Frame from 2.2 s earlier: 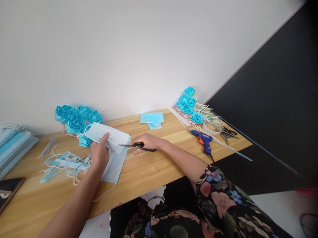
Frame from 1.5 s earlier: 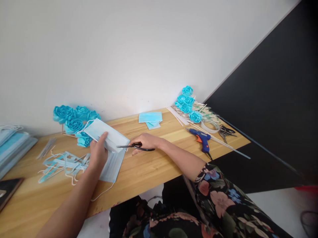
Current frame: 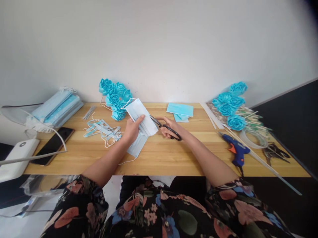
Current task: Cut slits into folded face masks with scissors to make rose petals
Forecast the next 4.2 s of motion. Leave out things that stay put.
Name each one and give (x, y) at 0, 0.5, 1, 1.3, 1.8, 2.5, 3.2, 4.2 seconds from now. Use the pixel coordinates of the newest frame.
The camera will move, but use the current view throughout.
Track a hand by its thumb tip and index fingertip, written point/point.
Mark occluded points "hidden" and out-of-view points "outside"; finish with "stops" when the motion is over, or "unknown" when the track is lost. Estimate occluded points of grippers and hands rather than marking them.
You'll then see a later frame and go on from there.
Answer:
pale blue-white pleated face mask: (142, 117) (148, 121) (149, 122) (149, 122) (149, 122) (147, 121) (151, 124) (151, 124)
left hand: (146, 115)/(144, 114) (152, 120)/(151, 119) (152, 121)/(151, 120) (152, 121)/(151, 119) (152, 121)/(151, 119) (148, 117)/(147, 117) (153, 121)/(151, 121) (152, 120)/(151, 120)

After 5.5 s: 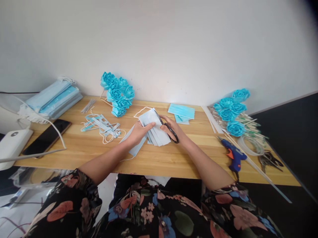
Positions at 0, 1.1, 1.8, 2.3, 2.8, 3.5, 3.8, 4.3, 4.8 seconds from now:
black-handled scissors: (166, 127) (166, 126) (166, 125) (167, 125) (167, 125) (196, 110) (170, 111) (201, 110) (183, 117)
pale blue-white pleated face mask: (154, 127) (154, 127) (150, 127) (153, 130) (153, 130) (150, 126) (159, 137) (169, 113) (151, 110)
left hand: (156, 122)/(154, 120) (156, 123)/(154, 121) (153, 119)/(151, 119) (156, 123)/(155, 123) (157, 123)/(156, 122) (153, 118)/(151, 117) (164, 128)/(161, 128) (148, 116)/(143, 118) (155, 113)/(155, 105)
right hand: (159, 125)/(156, 117) (158, 126)/(156, 117) (159, 125)/(156, 115) (161, 124)/(157, 114) (160, 124)/(158, 115) (181, 112)/(180, 101) (160, 119)/(155, 107) (188, 113)/(188, 100) (175, 114)/(174, 107)

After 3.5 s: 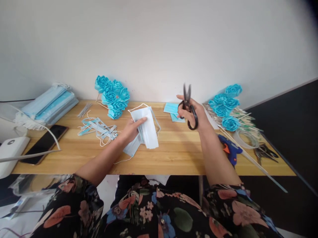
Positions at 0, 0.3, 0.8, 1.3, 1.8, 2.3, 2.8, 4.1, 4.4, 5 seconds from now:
black-handled scissors: (188, 107) (162, 110) (193, 107) (176, 115) (182, 110) (162, 112) (173, 100) (173, 114) (175, 112) (176, 114)
pale blue-white pleated face mask: (146, 126) (153, 136) (162, 112) (145, 110) (140, 112) (148, 121) (150, 110) (147, 116) (150, 115) (151, 116)
left hand: (147, 118)/(146, 117) (158, 126)/(156, 128) (141, 116)/(138, 118) (149, 113)/(149, 105) (143, 113)/(144, 112) (149, 122)/(149, 127) (148, 119)/(148, 127) (133, 110)/(139, 111) (140, 114)/(139, 113) (138, 112)/(138, 112)
right hand: (174, 111)/(173, 99) (153, 118)/(147, 107) (180, 111)/(180, 98) (168, 113)/(167, 106) (169, 107)/(171, 108) (153, 119)/(151, 109) (163, 106)/(161, 87) (163, 117)/(164, 101) (165, 116)/(166, 101) (166, 118)/(166, 104)

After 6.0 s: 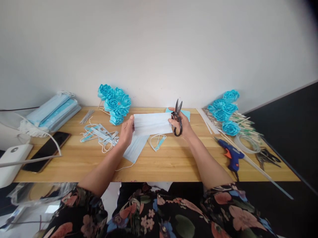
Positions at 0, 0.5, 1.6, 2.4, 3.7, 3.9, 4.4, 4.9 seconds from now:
black-handled scissors: (177, 118) (176, 118) (175, 118) (173, 120) (162, 128) (165, 125) (170, 120) (156, 133)
pale blue-white pleated face mask: (153, 124) (152, 124) (149, 120) (149, 118) (138, 125) (137, 124) (125, 119) (126, 120)
right hand: (168, 121)/(167, 110) (168, 121)/(168, 110) (167, 121)/(165, 111) (164, 123)/(164, 111) (153, 133)/(153, 122) (156, 129)/(155, 118) (167, 119)/(161, 114) (150, 132)/(145, 132)

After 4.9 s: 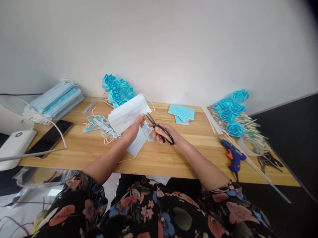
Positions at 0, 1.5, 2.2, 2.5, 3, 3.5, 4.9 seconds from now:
pale blue-white pleated face mask: (129, 113) (133, 115) (133, 116) (134, 116) (133, 115) (132, 114) (137, 116)
left hand: (142, 113)/(142, 123) (146, 116)/(144, 129) (148, 117)/(144, 129) (147, 117)/(144, 129) (147, 117)/(143, 129) (145, 116)/(143, 128) (151, 120)/(145, 132)
right hand: (153, 127)/(148, 127) (157, 125)/(150, 124) (157, 124)/(151, 125) (157, 124)/(152, 127) (157, 124)/(151, 126) (157, 125)/(149, 124) (159, 122)/(159, 130)

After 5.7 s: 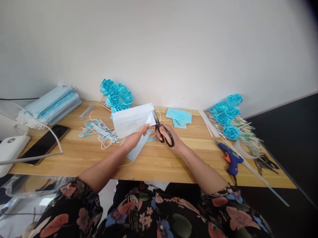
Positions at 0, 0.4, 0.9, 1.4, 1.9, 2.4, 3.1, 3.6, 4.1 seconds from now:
black-handled scissors: (161, 128) (162, 128) (163, 127) (164, 126) (164, 126) (164, 126) (179, 118) (171, 123) (171, 123)
pale blue-white pleated face mask: (134, 120) (138, 122) (141, 124) (141, 123) (141, 123) (140, 123) (139, 122) (151, 125) (151, 118)
left hand: (147, 124)/(142, 135) (151, 126)/(145, 137) (154, 129)/(146, 139) stops
right hand: (159, 126)/(156, 133) (160, 125)/(159, 133) (161, 124)/(160, 132) (161, 123)/(162, 133) (161, 123)/(162, 132) (160, 123)/(161, 132) (171, 118)/(170, 114) (161, 126)/(161, 119) (161, 123)/(163, 120)

